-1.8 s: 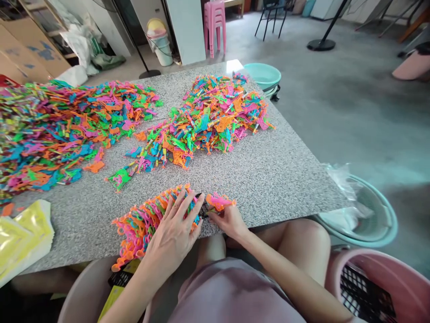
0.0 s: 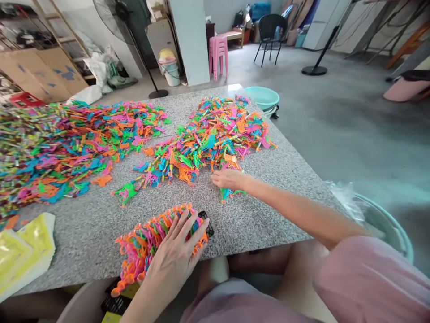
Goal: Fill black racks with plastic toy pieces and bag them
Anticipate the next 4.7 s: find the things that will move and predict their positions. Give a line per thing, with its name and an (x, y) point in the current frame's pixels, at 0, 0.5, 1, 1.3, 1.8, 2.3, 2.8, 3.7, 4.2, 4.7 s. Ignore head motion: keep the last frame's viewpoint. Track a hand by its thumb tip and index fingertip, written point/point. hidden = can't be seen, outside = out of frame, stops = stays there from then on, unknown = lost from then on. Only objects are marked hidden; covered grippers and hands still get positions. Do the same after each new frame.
black rack filled with colorful toys: (160, 246) (163, 243) (163, 243) (164, 241) (164, 242) (164, 243) (165, 240) (163, 243) (158, 244) (153, 240)
green and blue toy piece: (227, 192) (227, 198) (232, 196) (207, 212) (199, 211) (198, 210) (198, 209) (196, 207) (195, 209) (191, 212)
pink and green toy piece: hidden hidden (228, 179) (228, 179) (228, 179) (230, 186) (218, 223) (208, 231) (206, 237) (198, 235)
orange toy piece: hidden (231, 163) (231, 163) (231, 163) (231, 163) (231, 163) (231, 163) (231, 163) (229, 164) (226, 198)
right hand: (218, 181)/(219, 188) (219, 205)/(222, 205) (221, 200)/(218, 192) (201, 218)/(196, 212) (220, 198)/(210, 193) (240, 195)/(237, 196) (215, 232)/(217, 234) (212, 231)/(210, 234) (236, 169)/(239, 160) (233, 188)/(226, 188)

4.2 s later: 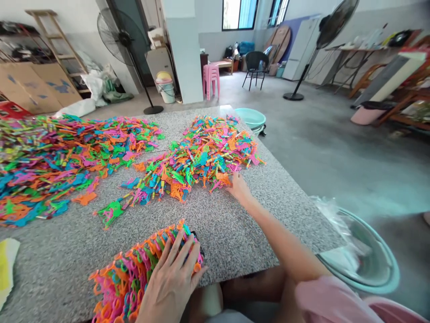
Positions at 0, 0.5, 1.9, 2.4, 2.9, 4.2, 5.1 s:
black rack filled with colorful toys: (144, 274) (139, 270) (196, 249) (211, 239) (211, 239) (211, 239) (216, 248)
pink and green toy piece: (198, 263) (189, 261) hidden hidden hidden hidden hidden
orange toy piece: (222, 181) (219, 217) (241, 254) hidden hidden hidden hidden
clear plastic bag: hidden hidden hidden hidden (371, 249) (378, 284) (209, 187)
left hand: (197, 265)/(200, 244) (187, 270)/(195, 248) (242, 292)/(256, 281) unknown
right hand: (229, 186)/(231, 177) (226, 206)/(219, 206) (232, 252)/(234, 252) (343, 261)/(332, 245) (366, 255)/(383, 278) (421, 267)/(420, 275) (220, 206)/(218, 208)

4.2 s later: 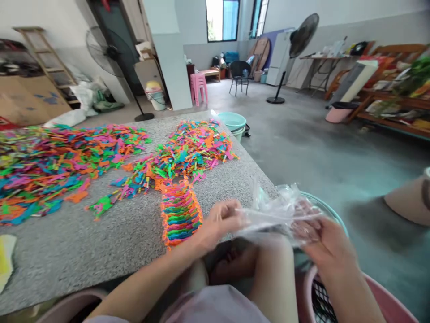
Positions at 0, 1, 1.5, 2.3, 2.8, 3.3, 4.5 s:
black rack filled with colorful toys: (180, 214) (188, 223) (203, 263) (212, 257) (210, 258) (210, 269) hidden
clear plastic bag: (272, 218) (186, 178) (219, 192) (211, 209) (211, 214) (207, 247) hidden
left hand: (245, 219)/(233, 217) (172, 197)/(173, 196) unknown
right hand: (300, 206)/(304, 213) (195, 194)/(194, 196) (219, 204)/(217, 202) (230, 243)/(225, 245) (237, 253)/(230, 251) (241, 298)/(242, 304) unknown

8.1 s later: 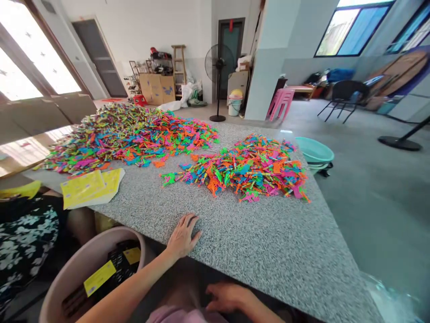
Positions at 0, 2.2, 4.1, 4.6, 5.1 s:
heap of colorful toy pieces: (252, 170) (250, 177) (258, 180) (253, 180) (253, 177)
left hand: (200, 230)/(200, 217) (218, 166)/(216, 163) (242, 226)/(231, 204) (249, 231)/(239, 212) (239, 218)/(245, 217)
right hand: (195, 310)/(194, 301) (274, 217)/(280, 215) outside unknown

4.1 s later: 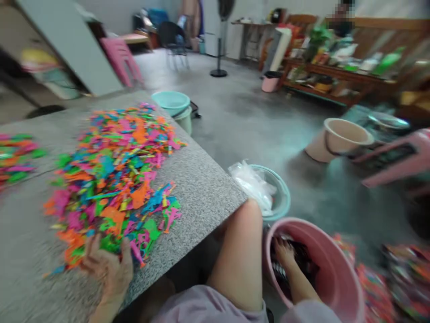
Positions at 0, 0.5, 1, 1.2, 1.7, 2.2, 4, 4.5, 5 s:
black rack with yellow label: hidden hidden (153, 224) (99, 267) (93, 296) outside (142, 250) (140, 254) (120, 272)
orange and green toy piece: hidden hidden hidden hidden hidden (111, 244) (96, 279) (106, 294) (87, 304)
left hand: (130, 239)/(100, 233) (146, 230)/(124, 225) (94, 253)/(124, 230) (60, 284)/(100, 256) outside/(66, 310) outside (171, 279)/(159, 259) (169, 279)/(154, 259) (160, 302)/(137, 282)

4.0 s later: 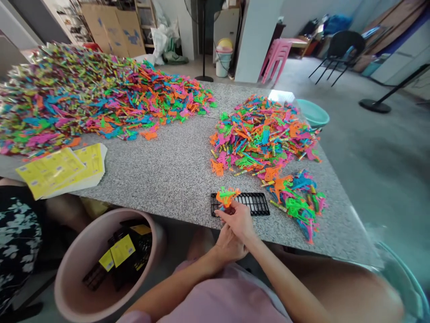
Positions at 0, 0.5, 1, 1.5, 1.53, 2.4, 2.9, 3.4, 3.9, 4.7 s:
orange and green toy piece: (227, 196) (219, 208) (214, 204) (211, 203) (211, 203) (210, 197) stops
orange toy piece: (217, 167) (217, 167) (217, 167) (223, 181) (225, 181) (211, 195) stops
orange and green toy piece: hidden hidden hidden hidden hidden hidden (271, 171) (263, 189) (238, 205) (220, 201)
left hand: (250, 242)/(250, 221) (252, 242)/(252, 218) (250, 250)/(249, 223) (216, 211)/(216, 206) (216, 211)/(216, 207) (217, 212)/(218, 209) (219, 211)/(217, 208) (218, 212)/(217, 208) (215, 213)/(214, 212) (214, 215)/(216, 210)
right hand: (216, 210)/(218, 208) (214, 216)/(214, 211) (234, 175)/(230, 170) (227, 191)/(228, 190) (227, 191)/(228, 190) (213, 193)/(210, 193) (262, 176)/(268, 173) (247, 198)/(250, 198) (227, 208)/(227, 209) (218, 211)/(214, 210)

